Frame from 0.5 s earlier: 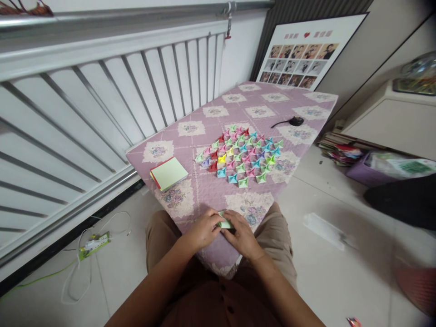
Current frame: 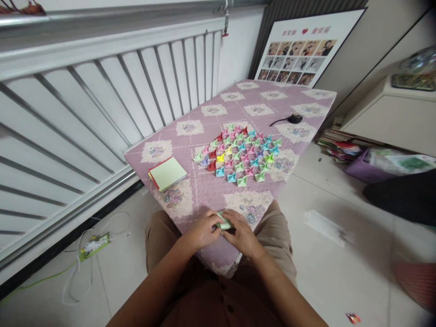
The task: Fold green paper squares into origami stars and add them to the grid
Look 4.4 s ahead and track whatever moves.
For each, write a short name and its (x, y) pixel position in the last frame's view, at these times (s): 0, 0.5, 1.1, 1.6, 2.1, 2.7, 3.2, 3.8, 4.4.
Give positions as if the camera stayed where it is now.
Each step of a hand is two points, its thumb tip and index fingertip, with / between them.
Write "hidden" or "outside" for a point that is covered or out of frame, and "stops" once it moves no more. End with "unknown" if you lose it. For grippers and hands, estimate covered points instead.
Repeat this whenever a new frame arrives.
left hand: (217, 229)/(224, 225) (219, 221)/(223, 221) (215, 215)/(218, 216) (214, 221)/(217, 222) (209, 225)/(215, 225) (209, 225)/(215, 226) (209, 225)/(215, 226) stops
right hand: (222, 230)/(221, 215) (229, 225)/(224, 214) (229, 220)/(227, 220) (228, 221)/(227, 224) (229, 222)/(228, 226) (231, 220)/(228, 225) (231, 220)/(228, 226) (234, 227)/(226, 219) (238, 223)/(230, 218)

